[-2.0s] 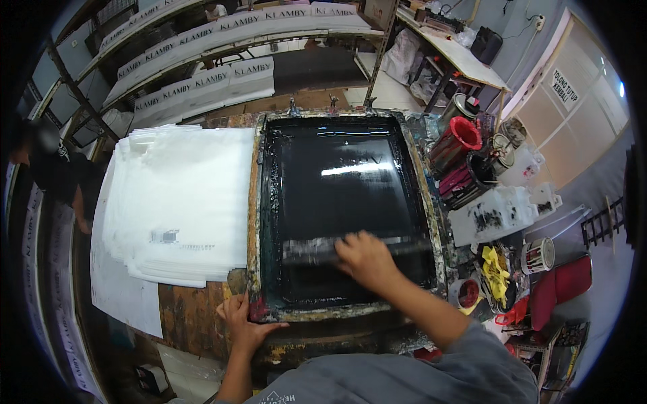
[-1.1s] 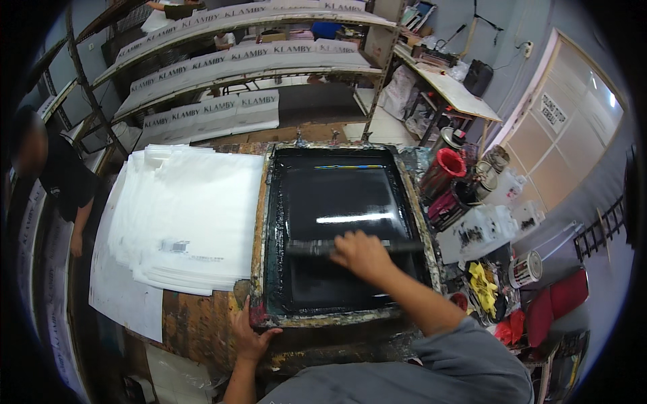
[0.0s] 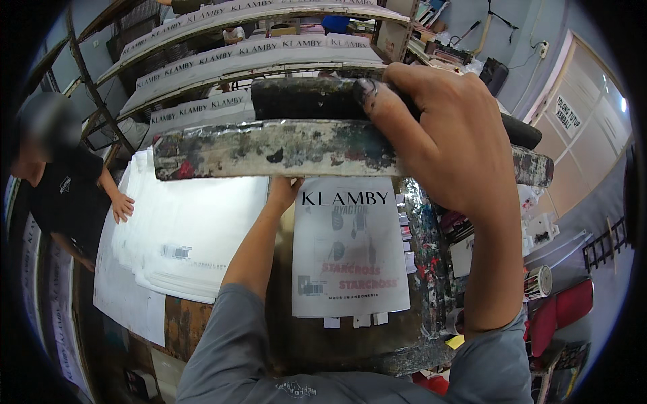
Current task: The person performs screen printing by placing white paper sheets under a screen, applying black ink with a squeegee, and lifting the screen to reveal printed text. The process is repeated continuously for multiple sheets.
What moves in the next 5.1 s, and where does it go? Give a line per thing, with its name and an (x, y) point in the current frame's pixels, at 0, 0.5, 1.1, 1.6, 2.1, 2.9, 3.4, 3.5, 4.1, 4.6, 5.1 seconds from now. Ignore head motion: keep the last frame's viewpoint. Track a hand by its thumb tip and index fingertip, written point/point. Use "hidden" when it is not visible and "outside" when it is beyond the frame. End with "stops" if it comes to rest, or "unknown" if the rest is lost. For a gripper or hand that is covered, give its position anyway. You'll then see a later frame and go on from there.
black squeegee: (396, 105) (411, 141) (417, 147) (439, 127) (416, 202) (388, 269) (361, 313) (360, 285) (350, 162) (370, 296) (410, 215)
ink-stained screen printing frame: (354, 146) (356, 183) (367, 186) (417, 174) (389, 183) (360, 243) (350, 241) (348, 240) (350, 238) (355, 238) (380, 247)
white sheet: (350, 244) (257, 270) (172, 294) (172, 294) (172, 294) hidden hidden hidden hidden hidden hidden
white sheet: (202, 224) (202, 224) (211, 227) (356, 246) (364, 253) (354, 324) stops
left hand: (303, 178)/(301, 173) (175, 267)/(178, 270) (253, 255)/(252, 236) (389, 280)/(389, 257) (323, 296)/(315, 270) (249, 307)/(217, 249) (288, 343)/(256, 311) (288, 346)/(255, 320) (290, 353)/(250, 312) (288, 337)/(249, 305) (217, 266)/(189, 225)
right hand: (376, 92)/(407, 101) (378, 139)/(408, 135) (364, 140)/(395, 133) (371, 98)/(423, 151) (394, 116)/(413, 132) (349, 271)/(376, 210) (343, 329)/(343, 311) (344, 301)/(344, 282) (327, 167)/(337, 160) (342, 306)/(354, 293) (358, 221)/(390, 205)

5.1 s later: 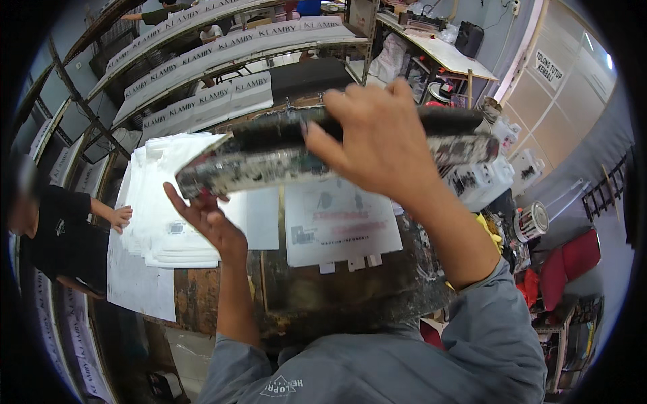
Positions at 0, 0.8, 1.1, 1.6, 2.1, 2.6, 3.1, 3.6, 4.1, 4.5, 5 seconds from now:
black squeegee: (359, 125) (337, 35) (348, 67) (354, 70) (372, 47) (371, 104) (368, 151) (354, 248) (330, 123) (340, 170) (362, 167)
ink-stained screen printing frame: (339, 157) (313, 71) (314, 106) (319, 110) (355, 81) (329, 111) (357, 166) (340, 188) (337, 188) (326, 186) (334, 158)
white sheet: (340, 214) (301, 184) (219, 220) (176, 252) (176, 252) (176, 252) hidden hidden hidden hidden hidden
white sheet: (217, 202) (217, 202) (217, 202) (231, 187) (338, 194) (340, 196) (342, 231) stops
left hand: (211, 208)/(187, 181) (225, 174)/(225, 182) (156, 267)/(161, 271) (269, 227)/(268, 209) (385, 232)/(385, 213) (314, 253)/(300, 225) (237, 238)/(208, 208) (287, 299)/(257, 281) (293, 307)/(255, 272) (296, 292)/(256, 262) (229, 222)/(198, 197)
right hand: (314, 133)/(342, 122) (292, 33)/(333, 44) (299, 65)/(339, 66) (300, 75)/(331, 64) (300, 32)/(346, 59) (294, 37)/(337, 55) (303, 166)/(337, 111) (337, 266)/(340, 251) (311, 133)/(320, 127) (324, 179)/(334, 169) (331, 178)/(347, 160)

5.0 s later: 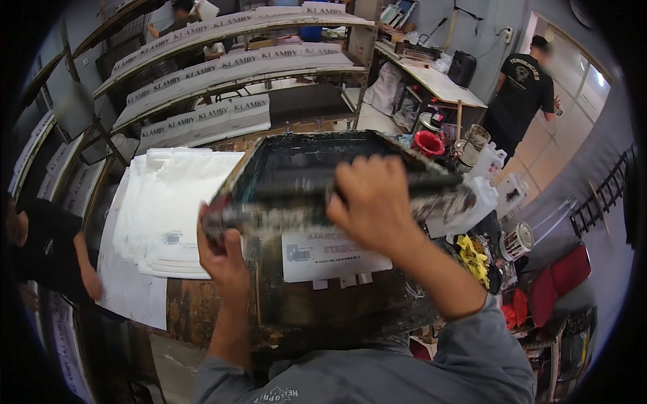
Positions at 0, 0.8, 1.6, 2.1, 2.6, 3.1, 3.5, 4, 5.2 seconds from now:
black squeegee: (359, 188) (342, 79) (349, 102) (347, 78) (352, 96) (357, 115) (352, 277) (328, 167) (344, 114)
ink-stained screen printing frame: (334, 180) (316, 110) (319, 129) (324, 111) (333, 126) (335, 145) (334, 212) (326, 211) (319, 144)
white sheet: (332, 252) (315, 215) (145, 268) (145, 268) (145, 268) (145, 268) hidden hidden hidden
white sheet: (187, 207) (187, 207) (202, 209) (328, 218) (333, 216) (330, 221) stops
left hand: (234, 232)/(203, 208) (253, 175)/(252, 179) (225, 237)/(224, 219) (373, 246)/(371, 227) (305, 272)/(298, 247) (261, 232)/(219, 206) (282, 307)/(249, 277) (288, 320)/(250, 281) (240, 171)/(236, 169)
right hand: (331, 197)/(346, 182) (320, 78)/(346, 80) (318, 98)/(345, 100) (308, 76)/(339, 78) (310, 68)/(349, 91) (319, 110)/(344, 99) (337, 290)/(342, 276) (312, 174)/(319, 167) (321, 114)/(342, 107)

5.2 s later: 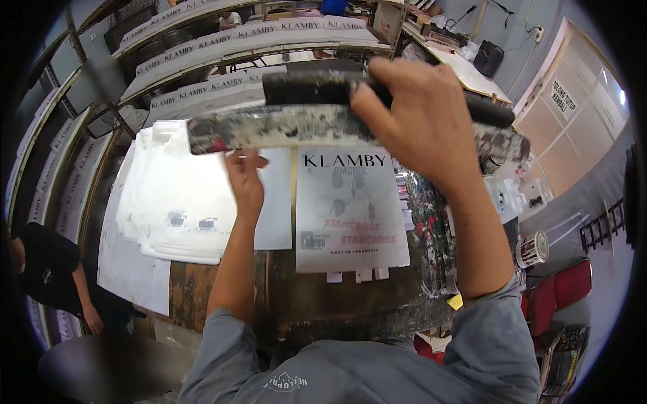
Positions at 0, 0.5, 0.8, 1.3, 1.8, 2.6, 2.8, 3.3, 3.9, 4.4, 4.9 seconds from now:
black squeegee: (389, 96) (381, 40) (380, 68) (393, 82) (394, 94) (395, 114) (388, 184) (362, 253) (350, 127) (370, 253) (389, 87)
ink-stained screen printing frame: (356, 129) (357, 69) (343, 103) (356, 114) (386, 95) (369, 150) (370, 195) (351, 198) (344, 191) (353, 197) (359, 122)
white sheet: (349, 209) (339, 198) (253, 239) (169, 267) (169, 267) (169, 267) hidden hidden hidden hidden hidden
white sheet: (227, 197) (227, 197) (227, 197) (239, 187) (348, 206) (349, 209) (139, 253) stops
left hand: (254, 149)/(250, 146) (275, 148)/(274, 153) (174, 254)/(176, 259) (248, 208)/(247, 186) (390, 252)/(385, 211) (311, 259)/(297, 227) (279, 253)/(252, 216) (294, 305)/(261, 272) (296, 310)/(257, 272) (287, 291)/(253, 258) (277, 155)/(273, 149)
right hand: (362, 93)/(385, 87) (356, 35)/(385, 53) (335, 37)/(365, 35) (347, 71)/(372, 62) (359, 71)/(385, 85) (343, 115)/(375, 95) (345, 190)/(375, 128) (347, 267)/(349, 250) (331, 132)/(340, 127) (343, 258)/(356, 244) (364, 81)/(389, 88)

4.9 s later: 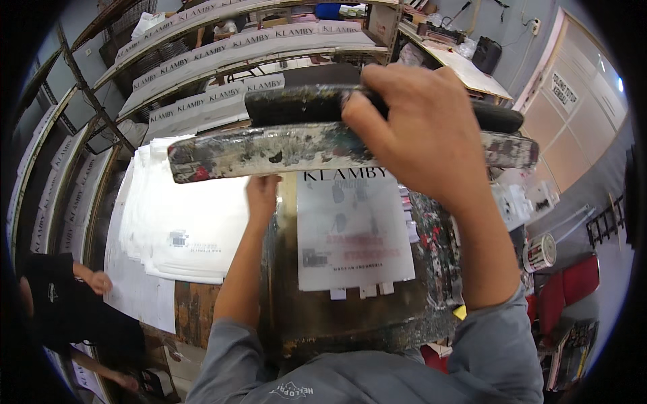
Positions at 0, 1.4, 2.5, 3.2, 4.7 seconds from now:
black squeegee: (386, 105) (396, 101) (400, 127) (358, 222) (379, 58)
ink-stained screen printing frame: (354, 146) (351, 139) (374, 169) (348, 216) (343, 98)
white sheet: (207, 217) (236, 213) (375, 257) hidden (352, 218)
left hand: (274, 171)/(270, 164) (290, 243)/(293, 222) (302, 259)/(268, 228) (296, 326)/(264, 296) (296, 157)/(294, 149)
right hand: (357, 102)/(386, 105) (348, 98)/(374, 90) (345, 115)/(379, 95) (343, 236)/(347, 221) (355, 53)/(377, 52)

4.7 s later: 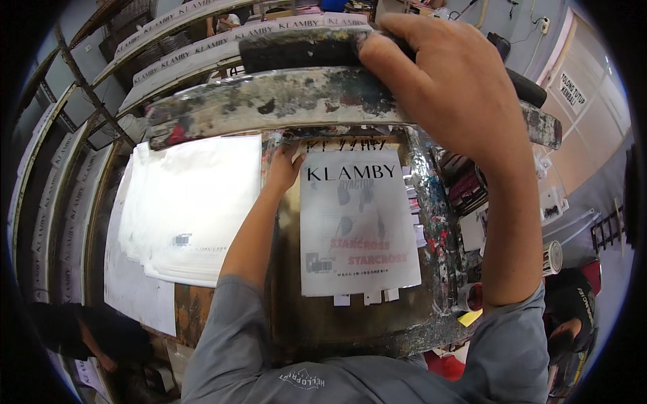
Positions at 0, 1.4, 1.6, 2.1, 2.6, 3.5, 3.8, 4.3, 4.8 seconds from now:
black squeegee: (396, 53) (411, 85) (412, 109) (412, 163) (408, 206) (352, 133) (360, 178) (387, 254) (386, 38)
ink-stained screen printing frame: (354, 99) (384, 134) (407, 118) (374, 151) (375, 227) (353, 211) (344, 214) (343, 226) (352, 85)
white sheet: (358, 220) (188, 264) (188, 264) (188, 264) (188, 264) hidden hidden hidden hidden
white sheet: (202, 204) (328, 213) (360, 219) (361, 226) (355, 276) (355, 276) (355, 276) (355, 276) (359, 224)
left hand: (300, 154)/(297, 146) (365, 255)/(368, 231) (401, 263)/(403, 238) (326, 279)/(316, 250) (265, 269)/(236, 227) (305, 337)/(265, 287) (305, 323)/(264, 282) (272, 281)/(226, 239) (300, 153)/(297, 148)
right hand: (370, 46)/(393, 46) (371, 84)/(401, 89) (373, 88)/(404, 96) (355, 58)/(412, 107) (351, 219)/(382, 164) (333, 143)/(343, 135) (345, 187)/(353, 176) (377, 253)/(389, 227) (356, 20)/(386, 33)

